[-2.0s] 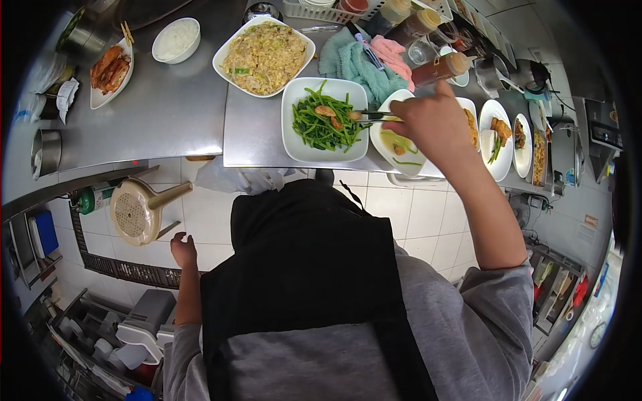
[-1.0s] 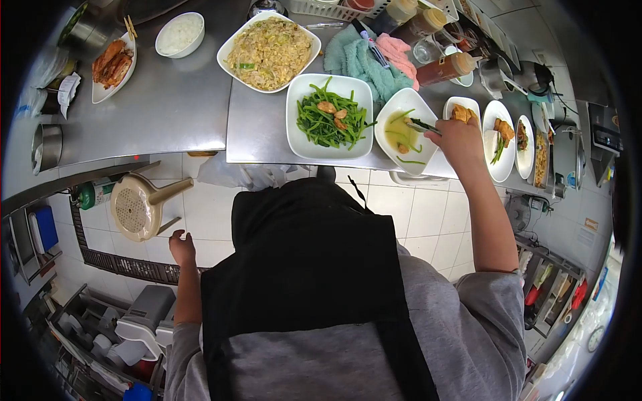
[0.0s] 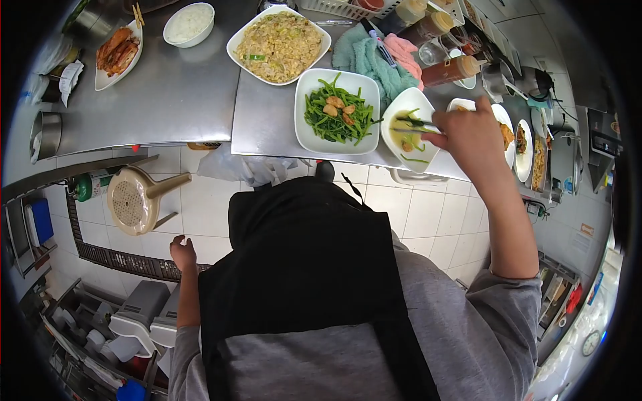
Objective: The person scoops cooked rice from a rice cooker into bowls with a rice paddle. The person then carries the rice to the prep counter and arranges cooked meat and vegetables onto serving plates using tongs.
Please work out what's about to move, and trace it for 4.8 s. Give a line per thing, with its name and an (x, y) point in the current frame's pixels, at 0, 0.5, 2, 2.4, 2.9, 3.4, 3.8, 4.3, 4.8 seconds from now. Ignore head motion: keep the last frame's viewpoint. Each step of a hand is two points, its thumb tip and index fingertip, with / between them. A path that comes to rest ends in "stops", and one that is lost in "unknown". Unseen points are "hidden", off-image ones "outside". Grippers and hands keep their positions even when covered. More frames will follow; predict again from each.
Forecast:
metal tongs: (416, 125) (430, 143) (363, 115) (360, 116) (438, 134) (426, 113) (436, 120) (416, 144) (439, 142)
left hand: (188, 240)/(183, 237) (188, 231)/(182, 228) (228, 174)/(222, 160) (259, 136)/(252, 111) (338, 147)/(344, 117) (379, 167)/(381, 166) (389, 164)/(391, 166) (392, 162)/(393, 163) unknown
right hand: (428, 139)/(444, 129) (435, 153)/(449, 150) (368, 134)/(395, 124) (369, 135)/(397, 128) (439, 142)/(452, 141) (432, 122)/(442, 117) (444, 130)/(453, 125) (427, 154)/(436, 151) (449, 148)/(457, 140)

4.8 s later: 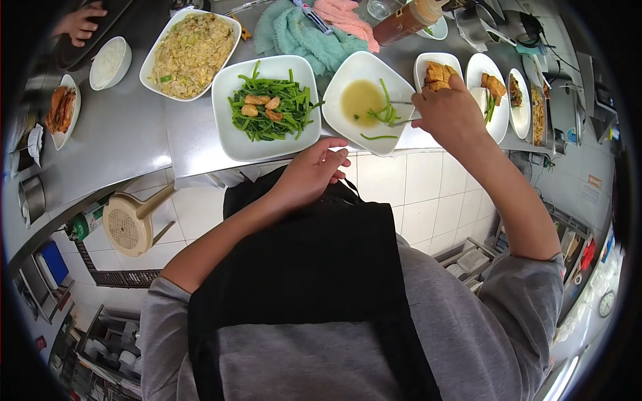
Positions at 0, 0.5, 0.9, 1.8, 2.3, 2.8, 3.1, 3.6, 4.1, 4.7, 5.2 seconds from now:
metal tongs: (405, 112) (402, 121) (393, 126) (394, 128) (386, 133) (405, 118) (321, 97) (315, 102) (489, 29) (518, 41) (518, 41)
white square bowl with broth: (368, 103) (368, 103) (368, 108) (375, 108) (378, 112) (378, 110) (367, 101) (367, 101) (406, 98) (387, 99) (387, 99)
few green vegetable stems: (385, 113) (385, 113) (385, 113) (382, 135) (379, 145) (391, 138) (243, 138) hidden hidden hidden hidden
right hand: (419, 118)/(428, 106) (418, 123)/(425, 119) (407, 135)/(419, 130) (405, 137)/(419, 131) (399, 137)/(409, 136) (420, 125)/(428, 128) (338, 114)/(362, 105) (330, 120)/(343, 114) (496, 36)/(500, 36) (331, 30)/(328, 26) (404, 31)/(391, 16)

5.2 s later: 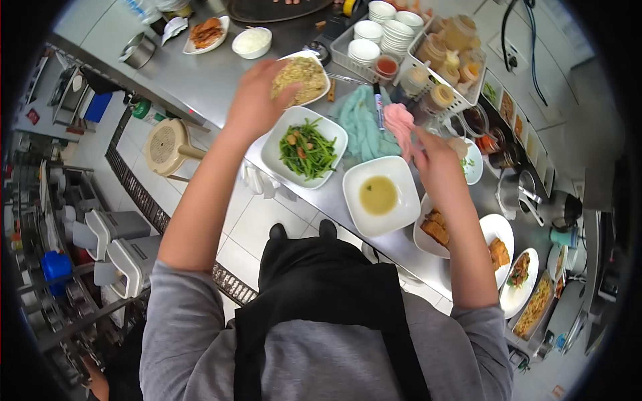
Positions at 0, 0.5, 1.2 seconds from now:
left hand: (297, 90)/(290, 66) (100, 196)/(81, 189) (89, 218)/(86, 210)
right hand: (414, 147)/(412, 132) (308, 197)/(298, 175) (174, 207)/(177, 197)

